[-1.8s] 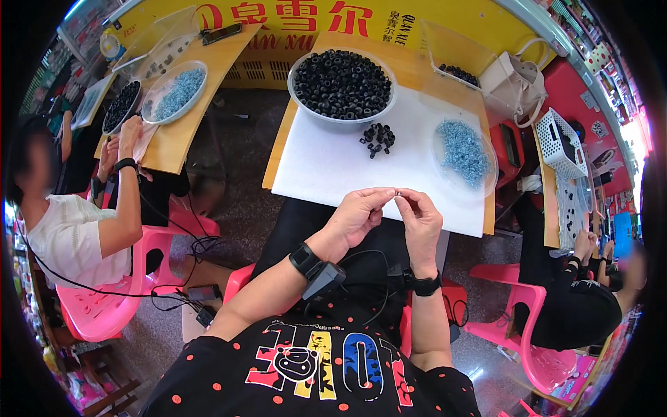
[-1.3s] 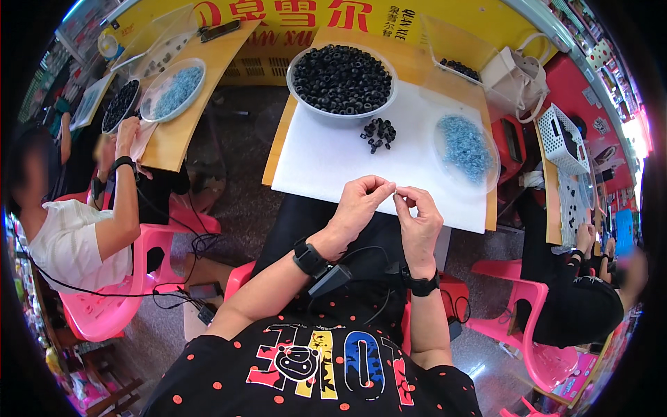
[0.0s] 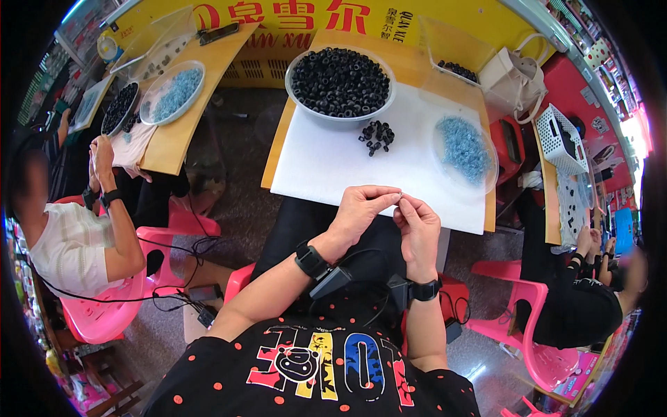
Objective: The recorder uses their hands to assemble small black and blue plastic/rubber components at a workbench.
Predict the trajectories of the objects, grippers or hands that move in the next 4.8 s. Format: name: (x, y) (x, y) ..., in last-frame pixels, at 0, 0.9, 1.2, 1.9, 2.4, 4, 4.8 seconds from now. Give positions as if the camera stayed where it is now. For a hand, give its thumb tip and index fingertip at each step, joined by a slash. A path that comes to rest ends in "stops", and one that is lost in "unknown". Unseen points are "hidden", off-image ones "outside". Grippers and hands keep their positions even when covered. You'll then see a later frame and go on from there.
left hand: (397, 196)/(400, 191) (392, 198)/(394, 189) (390, 196)/(393, 191) (394, 202)/(399, 197) (392, 206)/(398, 201) (388, 209)/(391, 204) (389, 222)/(395, 216)
right hand: (405, 202)/(401, 197) (404, 197)/(400, 192) (402, 197)/(400, 190) (411, 197)/(398, 203) (402, 207)/(398, 206) (400, 204)/(397, 207) (400, 214)/(393, 218)

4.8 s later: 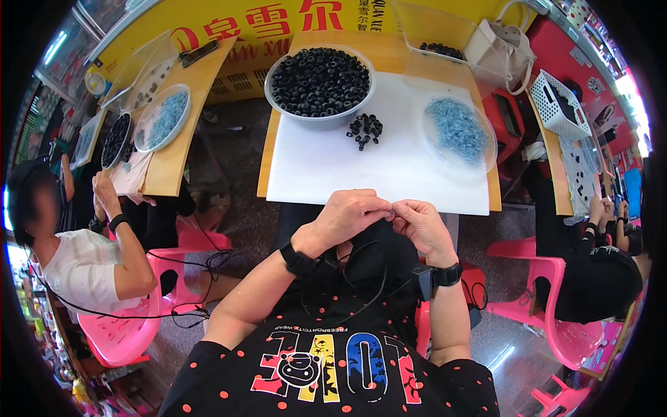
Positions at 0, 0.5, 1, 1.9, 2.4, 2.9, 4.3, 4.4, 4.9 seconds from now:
left hand: (386, 215)/(391, 208) (385, 211)/(388, 204) (388, 205)/(389, 196) (378, 198)/(384, 198) (377, 195)/(374, 205) (382, 197)/(387, 198) (384, 195)/(386, 193) (385, 195)/(386, 193) (394, 194)/(395, 189)
right hand: (397, 205)/(391, 210) (399, 205)/(397, 200) (398, 199)/(397, 191) (392, 200)/(388, 198) (386, 206)/(391, 198) (393, 193)/(394, 201) (391, 198)/(394, 198) (391, 196)/(396, 191) (401, 191)/(397, 188)

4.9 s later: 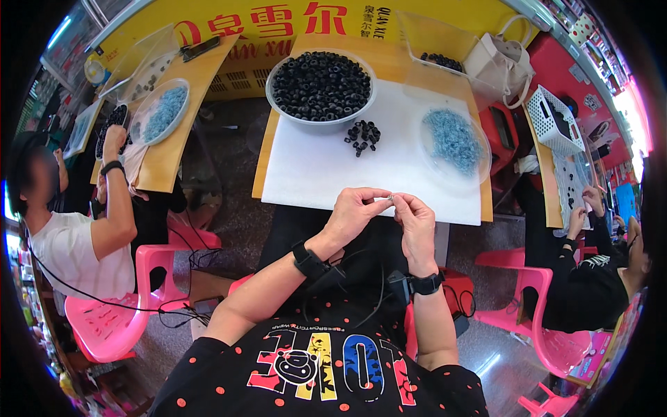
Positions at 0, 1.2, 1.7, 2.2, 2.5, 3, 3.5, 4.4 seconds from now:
black ring-shaped cap: hidden hidden (350, 186) (355, 188) (359, 190) (362, 193) stops
small translucent blue piece: hidden hidden hidden hidden hidden hidden (440, 166) (373, 196)
left hand: (389, 201)/(390, 196) (380, 174)/(387, 173) (355, 174)/(364, 170) (355, 187)/(364, 182) (351, 188)/(364, 182) (354, 191)/(364, 186) (356, 192)/(363, 184) (353, 193)/(359, 189)
right hand: (397, 199)/(393, 196) (423, 163)/(418, 165) (443, 166)/(443, 163) (439, 163)/(441, 159) (452, 158)/(451, 154) (449, 172)/(450, 169) (451, 172)/(446, 168) (380, 201)/(381, 194)

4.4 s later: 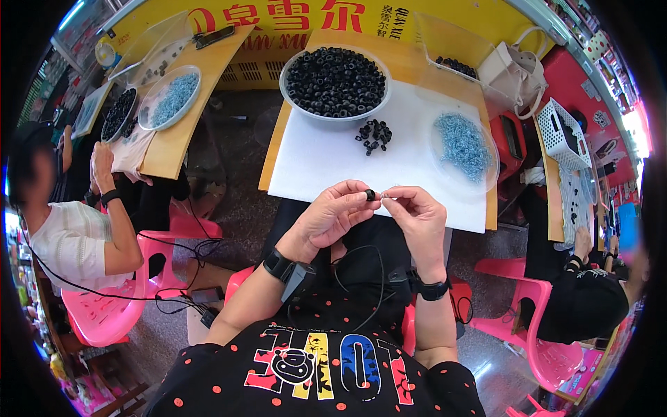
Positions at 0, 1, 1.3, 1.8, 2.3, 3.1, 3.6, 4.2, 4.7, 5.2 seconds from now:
black ring-shaped cap: (370, 195) (370, 199) (361, 187) (354, 167) (357, 170) (358, 172) (362, 173) (366, 177) (362, 169) (368, 176)
small black plug: hidden hidden hidden hidden hidden (387, 162) (382, 165) (369, 179) (380, 175) (371, 177)
left hand: (361, 192)/(367, 188) (358, 193)/(366, 193) (351, 184)/(360, 182) (348, 166)/(355, 161) (349, 170)/(358, 165) (352, 173)/(359, 166) (354, 175)/(362, 169) (359, 178)/(367, 171) (354, 169)/(363, 166) (360, 174)/(368, 173)
right hand: (387, 202)/(389, 194) (386, 201)/(387, 194) (416, 195)/(417, 185) (401, 174)/(402, 170) (395, 143)/(396, 138) (396, 163)/(396, 158) (382, 170)/(384, 166) (372, 183)/(373, 177) (384, 177)/(383, 170) (376, 180)/(375, 173)

